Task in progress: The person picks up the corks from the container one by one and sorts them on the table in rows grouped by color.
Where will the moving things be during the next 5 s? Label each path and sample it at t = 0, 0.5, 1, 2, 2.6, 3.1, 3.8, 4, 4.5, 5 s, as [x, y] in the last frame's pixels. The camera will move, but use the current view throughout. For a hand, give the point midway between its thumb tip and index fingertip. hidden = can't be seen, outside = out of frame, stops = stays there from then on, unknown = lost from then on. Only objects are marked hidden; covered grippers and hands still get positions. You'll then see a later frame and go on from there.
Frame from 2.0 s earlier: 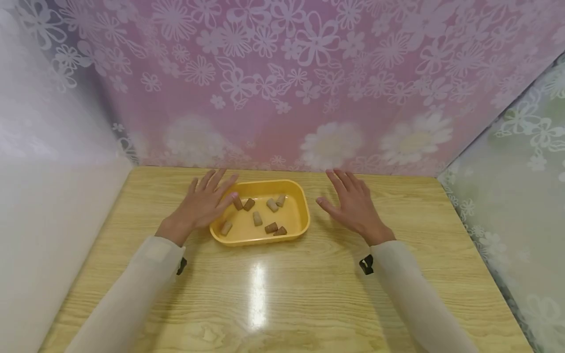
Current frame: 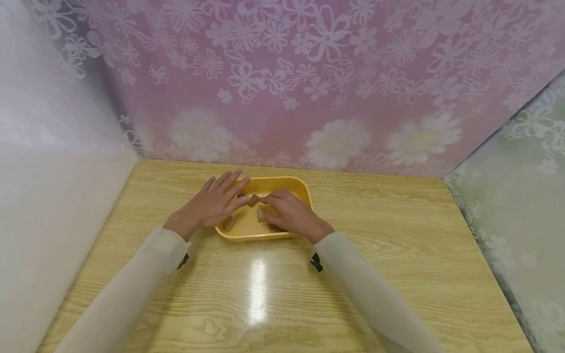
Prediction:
light tan cork: [260, 215] [260, 215] [261, 214] [282, 201] [309, 198] [322, 201] [326, 214] [326, 217] stops
right hand: [267, 210] [265, 213] [266, 214] [288, 202] [313, 199] [328, 202] [331, 214] [331, 217] stops

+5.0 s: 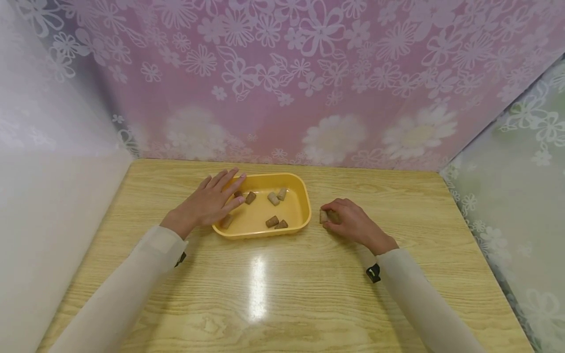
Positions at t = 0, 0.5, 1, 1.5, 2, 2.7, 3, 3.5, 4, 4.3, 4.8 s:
right hand: [328, 216] [328, 214] [324, 206] [313, 199] [303, 196] [288, 195] [283, 199] [277, 197] [277, 202] [278, 208] [276, 208]

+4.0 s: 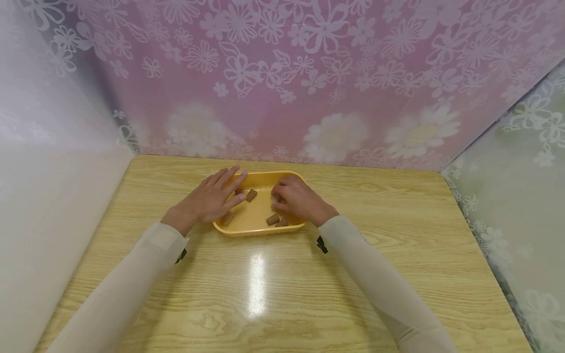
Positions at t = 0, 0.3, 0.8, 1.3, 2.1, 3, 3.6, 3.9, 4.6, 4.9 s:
light tan cork: [275, 198] [275, 200] [275, 204] [274, 207] [276, 204] [289, 196] [300, 196] [304, 196] [322, 198] [329, 201]
right hand: [278, 201] [279, 206] [277, 206] [279, 208] [280, 205] [293, 199] [304, 199] [309, 199] [327, 199] [335, 203]

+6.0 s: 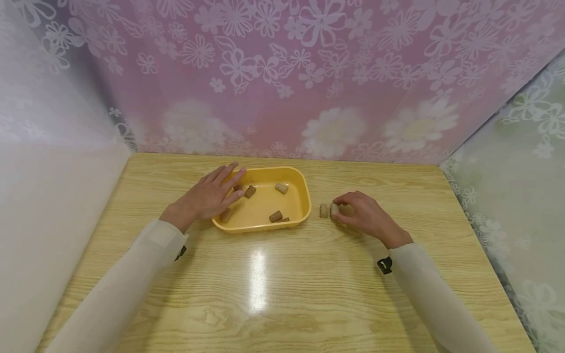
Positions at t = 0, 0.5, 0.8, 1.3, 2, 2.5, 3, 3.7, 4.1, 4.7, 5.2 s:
right hand: [339, 209] [340, 211] [339, 211] [340, 210] [340, 210] [340, 207] [334, 198] [315, 188] [306, 183] [296, 184] [291, 185]

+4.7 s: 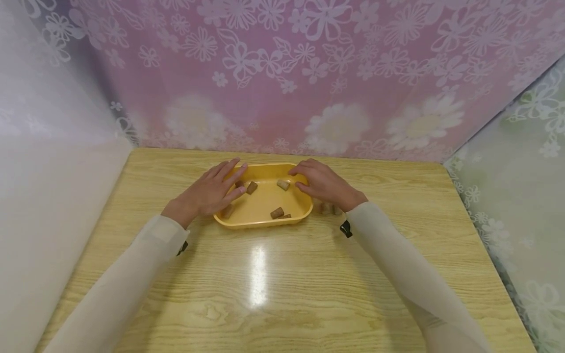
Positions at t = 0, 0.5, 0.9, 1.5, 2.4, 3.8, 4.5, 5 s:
light tan cork: [283, 184] [283, 184] [283, 185] [280, 186] [278, 187] [311, 185] [332, 190] [343, 196]
right hand: [298, 181] [293, 182] [290, 183] [289, 184] [283, 188] [316, 187] [337, 193] [349, 198]

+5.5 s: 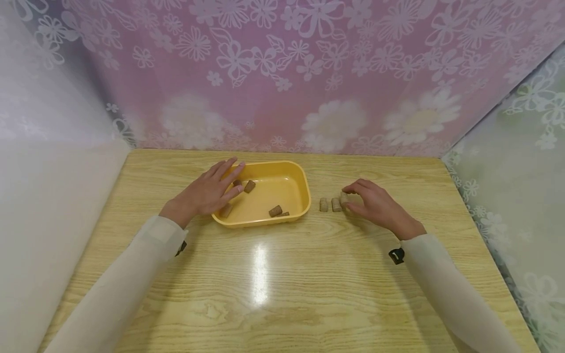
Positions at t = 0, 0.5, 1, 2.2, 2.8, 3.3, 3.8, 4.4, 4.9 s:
right hand: [350, 199] [352, 202] [353, 204] [353, 203] [351, 204] [342, 195] [322, 188] [286, 190] [271, 195]

